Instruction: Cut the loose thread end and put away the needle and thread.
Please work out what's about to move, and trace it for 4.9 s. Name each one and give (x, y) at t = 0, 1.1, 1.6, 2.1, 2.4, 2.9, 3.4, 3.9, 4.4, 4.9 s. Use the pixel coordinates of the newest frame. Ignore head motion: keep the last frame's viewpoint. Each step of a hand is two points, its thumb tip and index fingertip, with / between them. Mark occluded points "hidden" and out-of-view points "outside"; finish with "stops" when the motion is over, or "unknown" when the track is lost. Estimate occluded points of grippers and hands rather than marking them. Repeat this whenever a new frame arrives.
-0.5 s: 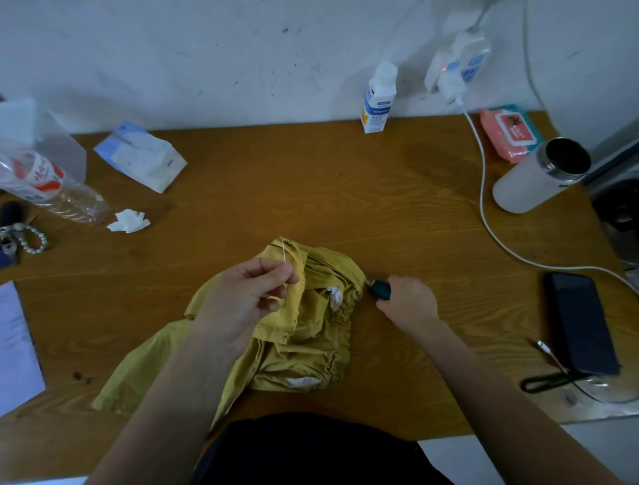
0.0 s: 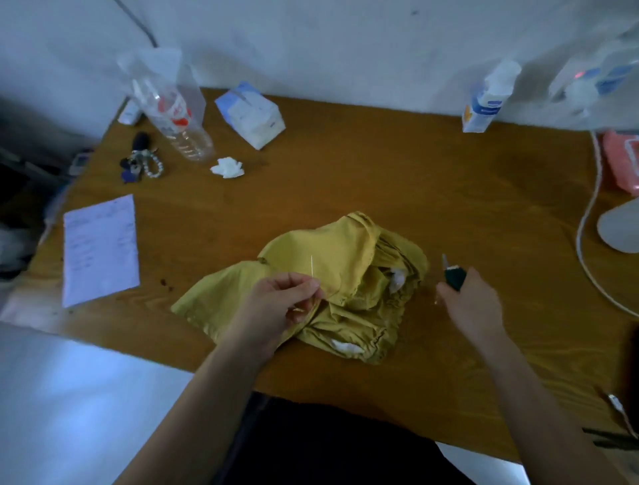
sewing needle: (313, 267) hidden hidden outside outside outside outside outside outside hidden
green thread spool with small scissors: (454, 278) outside outside outside outside outside outside outside outside outside
left hand: (317, 283)/(323, 295) outside outside outside outside outside outside outside outside outside
right hand: (436, 283)/(450, 283) outside outside outside outside outside outside outside outside outside

